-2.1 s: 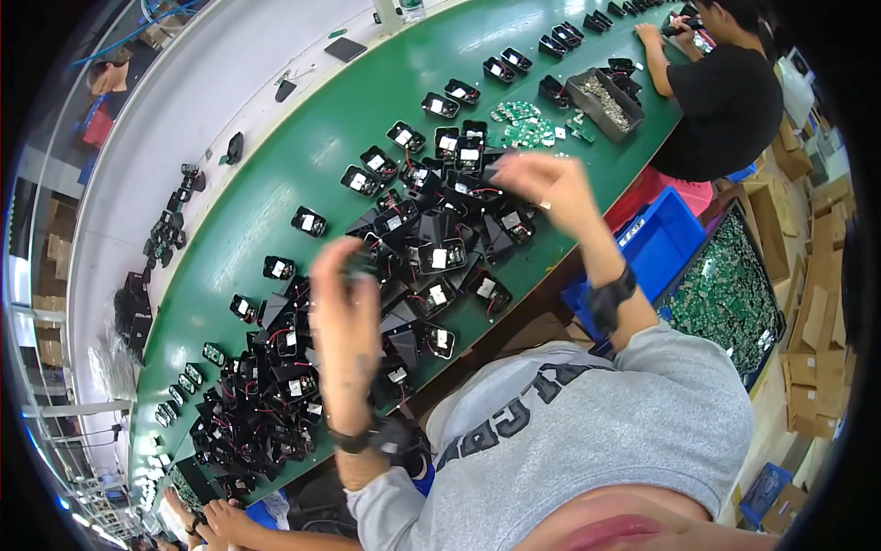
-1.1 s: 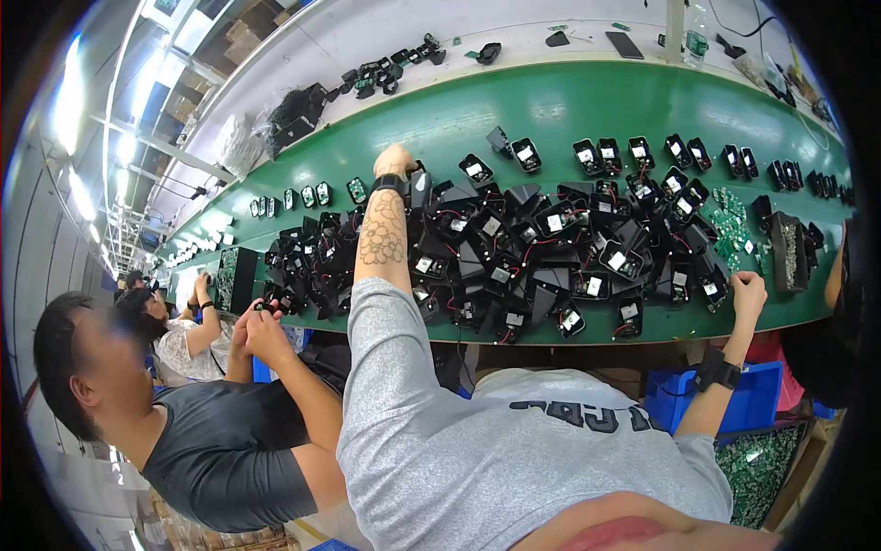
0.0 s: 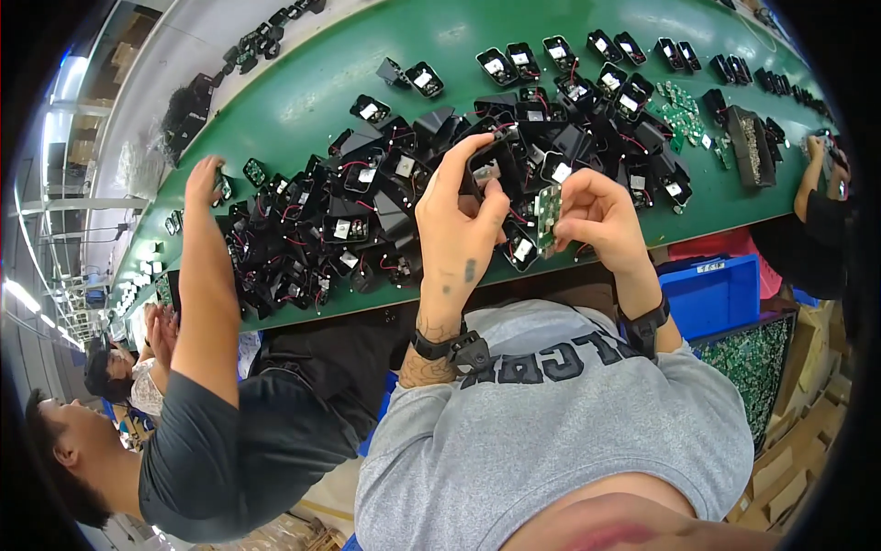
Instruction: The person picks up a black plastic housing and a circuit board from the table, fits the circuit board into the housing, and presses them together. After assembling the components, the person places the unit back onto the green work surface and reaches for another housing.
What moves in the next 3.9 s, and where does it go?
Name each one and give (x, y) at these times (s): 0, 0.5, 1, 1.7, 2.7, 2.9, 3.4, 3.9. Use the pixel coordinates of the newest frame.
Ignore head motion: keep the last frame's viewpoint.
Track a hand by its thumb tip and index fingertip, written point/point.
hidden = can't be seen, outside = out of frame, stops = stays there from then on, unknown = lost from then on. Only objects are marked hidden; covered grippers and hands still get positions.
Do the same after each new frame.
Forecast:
black plastic housing: (493, 168) (504, 175) (503, 182) (503, 185) (519, 191) (520, 193) (528, 196) (527, 197)
green circuit board: (546, 218) (539, 214) (526, 185) (533, 177) hidden hidden hidden hidden
left hand: (492, 187)/(485, 141) (506, 191)/(499, 147) (532, 213)/(500, 147) (527, 202)/(500, 158) (526, 216)/(526, 174) (526, 221)/(531, 176) (531, 228)/(535, 180) (528, 228)/(538, 179)
right hand: (557, 230)/(560, 201) (551, 232)/(555, 203) (555, 212)/(554, 189) (548, 203)/(535, 204) (547, 208)/(532, 211) (547, 207)/(531, 213) (556, 212)/(538, 216) (549, 212)/(543, 203)

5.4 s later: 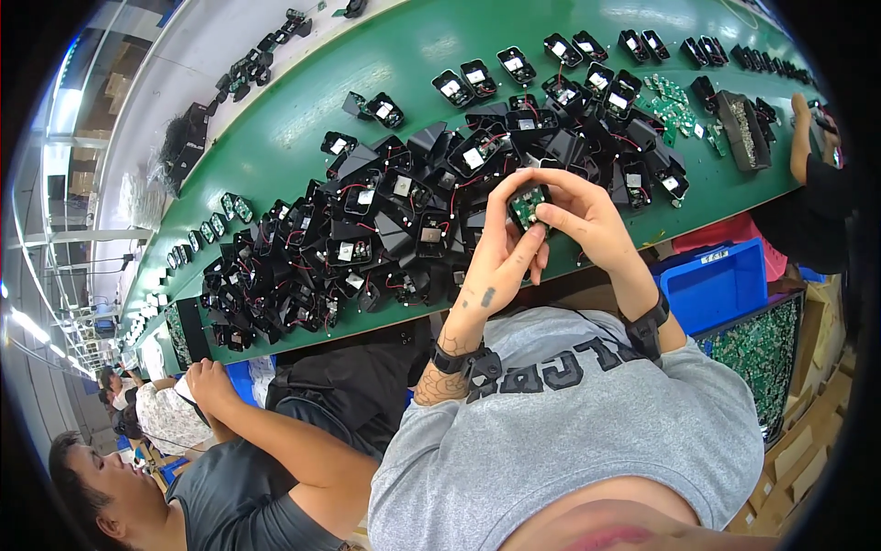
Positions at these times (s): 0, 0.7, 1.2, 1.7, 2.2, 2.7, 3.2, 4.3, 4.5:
black plastic housing: (527, 205) (532, 23) (285, 139) (269, 178) stops
green circuit board: (529, 205) (530, 22) (287, 139) (268, 177) stops
black plastic housing: (337, 145) (337, 145) (337, 145) (325, 151) (304, 99) (487, 199) (500, 207) (484, 205) (482, 203)
green circuit board: hidden hidden (735, 157) (742, 151) (635, 175) (527, 240) (529, 220) (505, 200) (505, 198)
left hand: (542, 228)/(522, 174) (340, 122)/(320, 83) (304, 141)/(294, 126) (334, 150)/(320, 157) (337, 101)/(344, 86) (499, 198)/(486, 193) (519, 224)/(493, 175) (507, 228)/(468, 165) (505, 225)/(467, 164)
right hand: (540, 212)/(526, 172) (709, 142)/(709, 136) (738, 160)/(737, 157) (747, 160)/(751, 160) (654, 166)/(654, 147) (537, 218)/(533, 203) (536, 205)/(535, 184) (536, 220)/(530, 195) (521, 213)/(518, 196)

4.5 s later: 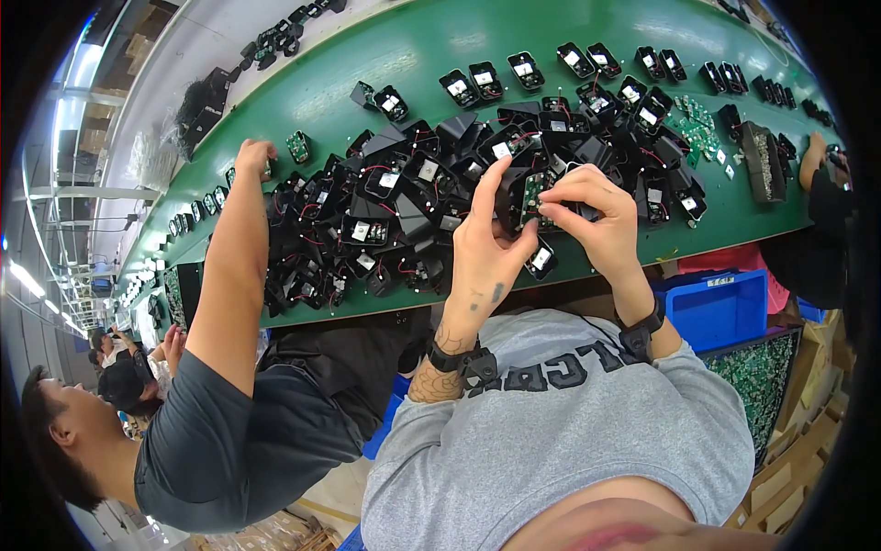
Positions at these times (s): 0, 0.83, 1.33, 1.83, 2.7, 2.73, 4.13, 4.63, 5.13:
black plastic housing: (520, 198) (514, 187) (519, 190) (520, 204) (531, 205) (532, 203) (538, 205) (552, 203) (569, 157)
green circuit board: (533, 197) (537, 185) (544, 195) (543, 197) (542, 200) (543, 198) (538, 205) (551, 202) (574, 157)
left hand: (529, 224)/(499, 157) (533, 208)/(503, 168) (532, 211)/(516, 176) (526, 220)/(529, 189) (544, 225)/(522, 183) (546, 225)/(521, 180) (548, 227)/(528, 172) (551, 219)/(542, 177) (551, 171)/(540, 116)
right hand: (547, 213)/(547, 197) (549, 200)/(540, 192) (549, 209)/(540, 208) (552, 210)/(539, 209) (548, 212)/(550, 192) (547, 213)/(550, 189) (554, 211)/(548, 176) (553, 217)/(549, 177) (676, 184)/(670, 167)

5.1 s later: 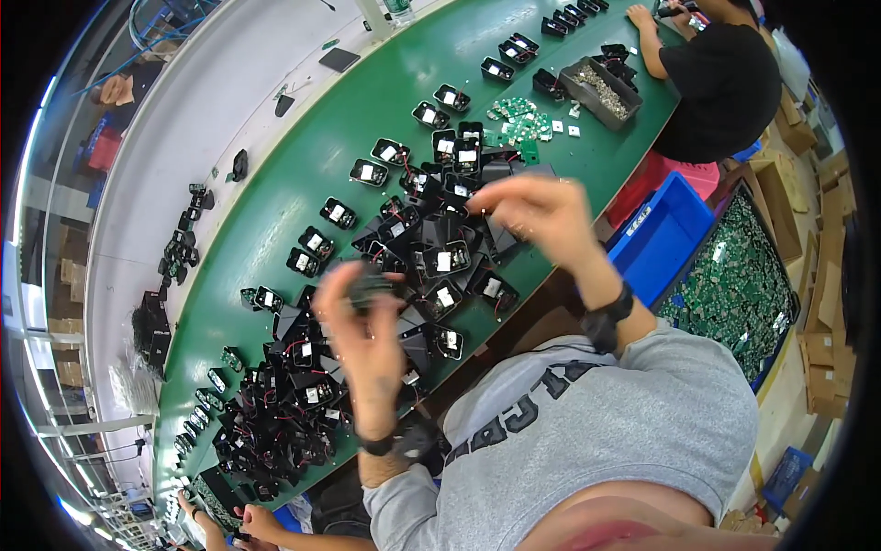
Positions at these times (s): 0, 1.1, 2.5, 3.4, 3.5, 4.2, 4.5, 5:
black plastic housing: (369, 289) hidden (225, 374) stops
green circuit board: (369, 289) hidden (225, 374) stops
black plastic housing: (268, 299) (270, 293) (407, 312) (403, 308) (403, 308) (413, 305) (418, 307) (422, 309)
green circuit board: hidden (602, 159) (433, 316) (402, 300) (402, 300) (421, 304) (423, 307) (426, 314)
left hand: (386, 290)/(347, 260) (276, 296)/(266, 304) (411, 337)/(381, 299) (416, 321)/(367, 295) (415, 321)/(367, 296) (424, 326)/(387, 301) (421, 330)/(390, 304) (428, 334)/(397, 302)
right hand: (497, 213)/(485, 202) (612, 157)/(616, 145) (431, 302)/(413, 285) (432, 314)/(422, 303) (432, 314)/(422, 304) (429, 318)/(428, 321) (434, 320)/(431, 323) (439, 326)/(446, 327)

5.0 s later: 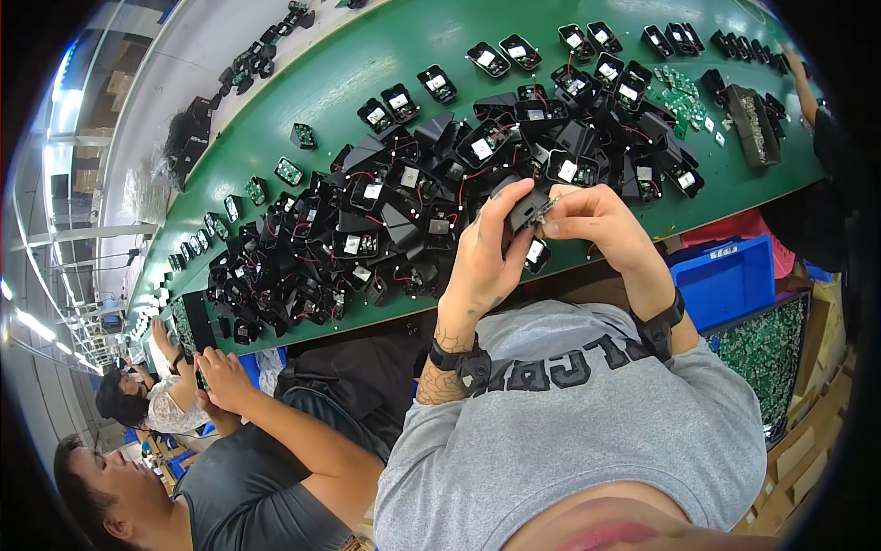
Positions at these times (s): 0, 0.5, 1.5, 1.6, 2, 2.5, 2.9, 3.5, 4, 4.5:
black plastic housing: (522, 205) (524, 199) (525, 206) (526, 207) (522, 208) (527, 210) (532, 209) (537, 212) (542, 205) (396, 153)
green circuit board: (542, 211) (545, 206) (548, 208) (549, 208) (538, 205) (543, 215) (536, 209) (537, 212) (542, 205) (395, 154)
left hand: (529, 232)/(524, 182) (525, 225)/(525, 175) (527, 233)/(529, 187) (529, 233)/(527, 186) (532, 232)/(512, 177) (529, 223)/(524, 178) (542, 237)/(520, 174) (553, 239)/(521, 169) (551, 223)/(532, 172) (406, 169)/(382, 126)
right hand: (550, 230)/(554, 235) (547, 229)/(543, 230) (547, 224)/(546, 211) (547, 227)/(548, 209) (547, 219)/(549, 203) (555, 217)/(558, 209) (552, 216)/(562, 199) (550, 216)/(534, 180) (547, 210)/(543, 178) (685, 128)/(680, 118)

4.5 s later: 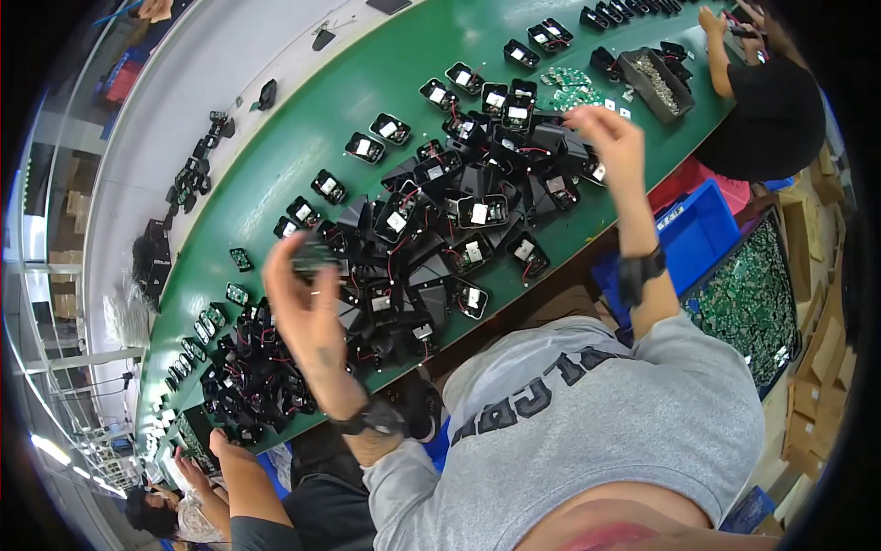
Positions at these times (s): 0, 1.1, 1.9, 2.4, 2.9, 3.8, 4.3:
black plastic housing: (314, 258) hidden (230, 292) stops
green circuit board: (314, 258) hidden (230, 291) stops
black plastic housing: (288, 229) (294, 217) (404, 233) (419, 234) (421, 236) (456, 249) (458, 250)
left hand: (328, 268)/(297, 237) (295, 223)/(279, 214) (402, 246)/(379, 215) (414, 245)/(393, 214) (421, 247)/(397, 214) (460, 268)/(449, 230) (480, 273)/(444, 228)
right hand: (576, 123)/(568, 115) (605, 76)/(601, 62) (465, 257)/(465, 249) (466, 266)/(463, 257) (467, 260)/(463, 249) (469, 237)/(459, 228) (473, 255)/(461, 252)

